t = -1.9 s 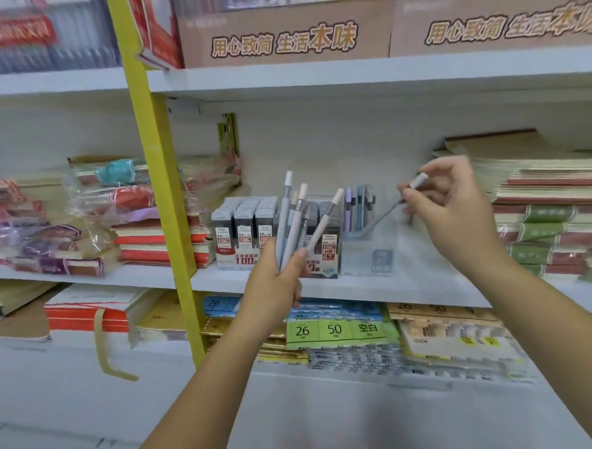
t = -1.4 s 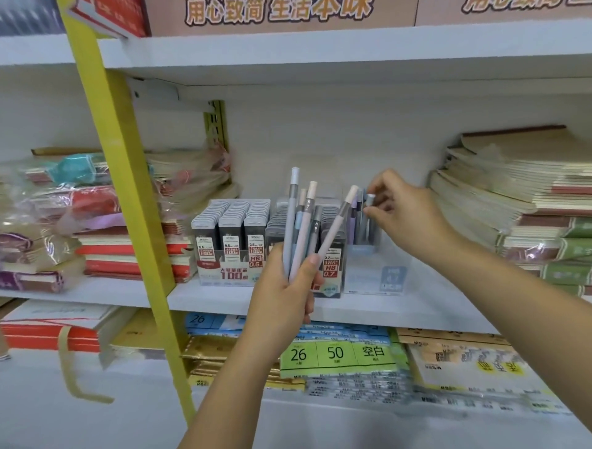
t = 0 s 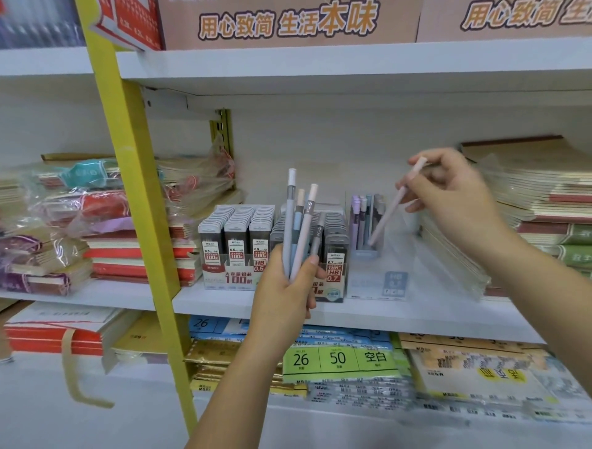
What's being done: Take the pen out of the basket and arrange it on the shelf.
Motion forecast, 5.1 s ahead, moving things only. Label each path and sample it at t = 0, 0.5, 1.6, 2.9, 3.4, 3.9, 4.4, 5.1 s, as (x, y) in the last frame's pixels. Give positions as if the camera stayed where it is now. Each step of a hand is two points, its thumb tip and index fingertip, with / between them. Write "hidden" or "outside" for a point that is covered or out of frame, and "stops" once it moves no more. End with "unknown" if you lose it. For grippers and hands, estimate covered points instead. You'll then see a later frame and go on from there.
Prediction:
bunch of pastel pens: (298, 231) (303, 235) (307, 236) (315, 241) (316, 241) (328, 231) (317, 219) (312, 222)
pale pink pen: (396, 202) (388, 224) hidden hidden hidden hidden hidden hidden
gray pen: (317, 241) (321, 241) (329, 241) (386, 228) (381, 234) hidden hidden hidden
light blue pen: hidden hidden hidden (332, 241) (332, 241) (375, 217) (373, 220) (370, 227)
light blue pen: hidden hidden hidden hidden hidden (341, 231) (330, 220) (327, 223)
pale pink pen: (304, 231) (309, 233) (314, 233) (320, 239) (319, 239) (335, 228) (323, 216) (320, 218)
pale gray-blue pen: (289, 224) (293, 226) (297, 228) (306, 232) (305, 232) (319, 222) (307, 208) (303, 211)
left hand: (312, 253)/(312, 252) (317, 255)/(316, 254) (324, 255)/(325, 254) (328, 260)/(331, 262) (328, 262)/(332, 263) (344, 250)/(345, 248) (330, 237)/(333, 235) (328, 240)/(330, 240)
right hand: (408, 175)/(410, 163) (387, 209)/(384, 199) (392, 191)/(386, 186) (384, 208)/(392, 195) (383, 213)/(385, 202) (394, 183)/(400, 173) (370, 204)/(373, 196) (371, 214)/(376, 196)

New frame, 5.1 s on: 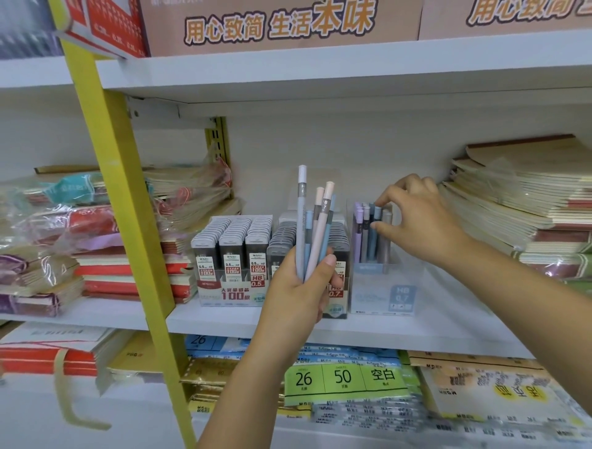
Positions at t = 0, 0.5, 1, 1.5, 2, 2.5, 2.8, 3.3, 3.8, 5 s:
bunch of pastel pens: (311, 235) (323, 242) (312, 237) (310, 239) (312, 240) (320, 244) (320, 244) (316, 245) (318, 246) (319, 252)
light blue pen: (327, 236) (338, 242) (380, 225) (372, 235) (371, 237) hidden hidden hidden hidden hidden
pale pink pen: (319, 231) (330, 238) (314, 234) (312, 236) (312, 237) (367, 225) (409, 216) (395, 236) (393, 240) hidden
pale pink pen: hidden hidden (323, 234) (321, 236) (323, 237) (324, 244) (325, 244) (321, 245) (323, 245) (399, 240)
pale gray-blue pen: (301, 223) (313, 230) (306, 230) (304, 230) (304, 232) (318, 238) (318, 238) (315, 238) (316, 240) (320, 241)
left hand: (329, 254)/(331, 253) (340, 265)/(343, 258) (326, 258)/(332, 260) (324, 257)/(329, 258) (327, 259)/(333, 260) (335, 267)/(344, 267) (335, 267)/(337, 275) (331, 267)/(329, 282) (333, 268)/(332, 282) (326, 267)/(344, 272)
right hand: (374, 222)/(378, 204) (343, 218)/(336, 211) (381, 205)/(384, 194) (370, 215)/(376, 202) (377, 214)/(379, 199) (394, 188)/(404, 176) (411, 194)/(420, 181) (393, 218)/(401, 205) (395, 220)/(392, 213) (398, 219)/(403, 212)

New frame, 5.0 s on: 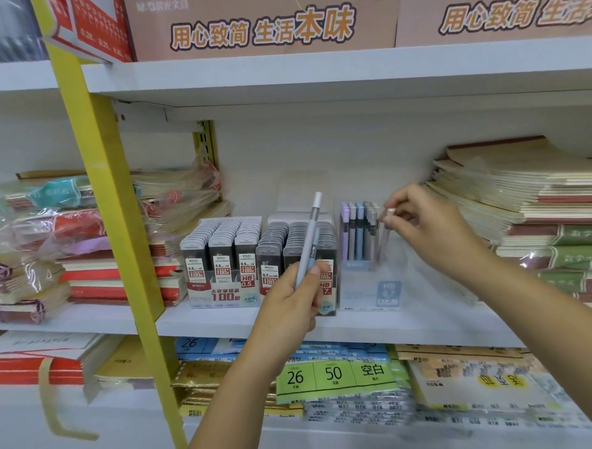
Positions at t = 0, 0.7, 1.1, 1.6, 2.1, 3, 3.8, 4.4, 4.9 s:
light blue pen: (313, 255) (319, 257) (337, 252) (363, 233) (360, 237) hidden hidden hidden hidden
pale gray-blue pen: (308, 240) (313, 245) (322, 244) (303, 241) (305, 246) (374, 209) (361, 237) hidden hidden
left hand: (315, 264)/(331, 269) (320, 268)/(343, 272) (327, 272)/(346, 273) (309, 260)/(314, 289) (313, 267)/(315, 291) (338, 271)/(328, 236) (337, 281)/(339, 260) (313, 415)/(318, 385) outside
right hand: (383, 217)/(387, 210) (386, 211)/(386, 209) (346, 221)/(346, 216) (367, 211)/(367, 207) (359, 212)/(361, 206) (375, 189)/(385, 174) (352, 226)/(357, 207) (390, 363)/(381, 345) outside

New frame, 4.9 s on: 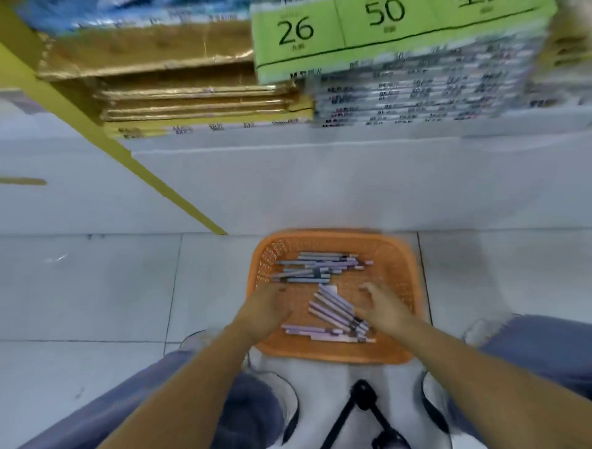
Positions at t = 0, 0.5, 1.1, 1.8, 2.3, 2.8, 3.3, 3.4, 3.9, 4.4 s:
bunch of blue and gray pens: (301, 277) (311, 276) (313, 277) (348, 163) (387, 130) (348, 38) outside outside hidden hidden
bunch of purple and pale pens: (337, 310) (337, 298) (347, 289) (443, 287) (563, 278) hidden hidden hidden hidden hidden
pale pink pen: hidden hidden hidden (378, 274) (393, 236) (376, 140) (397, 14) outside hidden hidden
left hand: (287, 308)/(285, 288) (299, 291)/(296, 262) (305, 289)/(304, 281) (361, 193)/(365, 185) (413, 187)/(413, 160) (383, 90)/(405, 43) outside outside unknown
right hand: (352, 308)/(358, 288) (344, 316)/(352, 304) (356, 307)/(360, 308) (422, 265)/(439, 264) (451, 228)/(454, 189) (435, 101)/(435, 41) unknown

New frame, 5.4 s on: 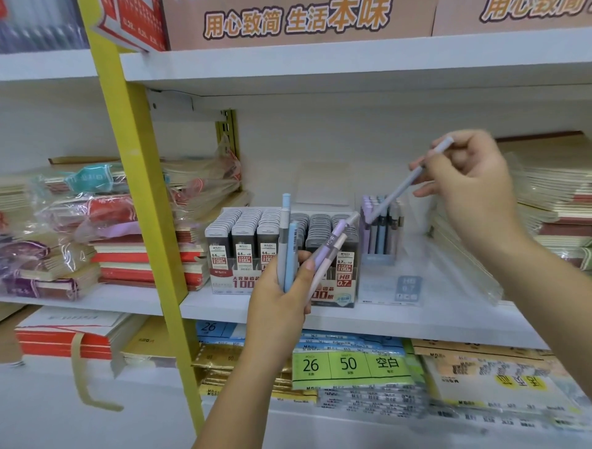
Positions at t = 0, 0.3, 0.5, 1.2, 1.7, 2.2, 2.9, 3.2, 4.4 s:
bunch of blue and gray pens: (287, 250) (288, 250) (284, 249) (289, 252) (284, 244) (297, 240) (309, 244) (320, 242) (314, 238)
bunch of purple and pale pens: (327, 250) (328, 250) (325, 250) (330, 254) (325, 247) (336, 243) (349, 246) hidden hidden
gray pen with white cap: (409, 180) (387, 221) (384, 227) hidden hidden hidden hidden hidden hidden
gray pen: (339, 232) (339, 233) (335, 232) (340, 235) (409, 194) (394, 228) (396, 240) hidden hidden
pale pink pen: (325, 266) (326, 264) (321, 265) (329, 269) (323, 258) (333, 256) (348, 259) (355, 263) (408, 231)
purple pen: (326, 249) (327, 248) (322, 248) (328, 254) (325, 241) (336, 237) (349, 240) (360, 237) (349, 232)
left hand: (309, 257)/(316, 259) (311, 257)/(317, 256) (308, 256)/(315, 257) (315, 259)/(317, 258) (308, 252)/(315, 249) (318, 249)/(325, 248) (334, 252)/(340, 253) (344, 251)/(351, 252) (334, 248)/(343, 250)
right hand: (432, 149)/(439, 145) (390, 203)/(391, 197) (383, 214)/(385, 208) (373, 208)/(362, 194) (430, 161)/(429, 149) (394, 212)/(388, 204) (394, 224)/(399, 215) (370, 234)/(369, 224) (405, 214)/(414, 201)

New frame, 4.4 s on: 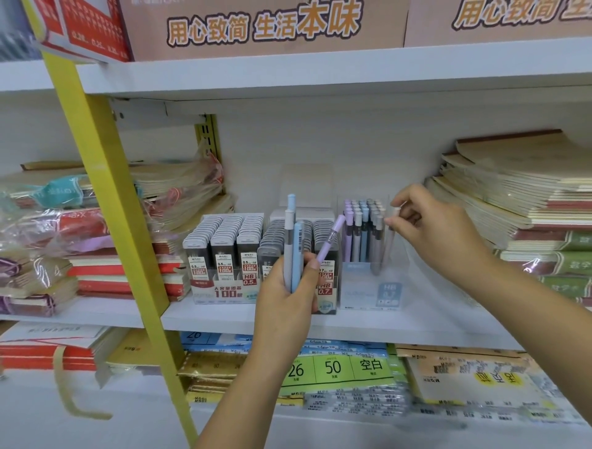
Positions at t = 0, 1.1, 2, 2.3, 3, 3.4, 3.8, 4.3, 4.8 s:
bunch of blue and gray pens: (292, 250) (293, 251) (307, 253) (321, 251) (306, 246) (305, 246) (303, 248) (305, 248) (326, 249)
purple pen: (327, 243) (356, 235) (349, 235) hidden hidden hidden hidden hidden hidden
gray pen with white cap: hidden hidden hidden (342, 250) (392, 225) (374, 235) (365, 238) (359, 241) hidden
left hand: (313, 259)/(322, 262) (308, 268)/(320, 261) (329, 269)/(333, 261) (343, 268)/(347, 266) (314, 258)/(330, 257) (314, 261)/(331, 257) (311, 262)/(328, 257) (312, 262)/(329, 256) (338, 261)/(360, 257)
right hand: (385, 221)/(393, 208) (354, 220)/(354, 211) (354, 217)/(348, 211) (341, 228)/(335, 217) (396, 205)/(402, 180) (372, 226)/(371, 207) (362, 231)/(367, 212) (358, 232)/(358, 215) (344, 234)/(336, 217)

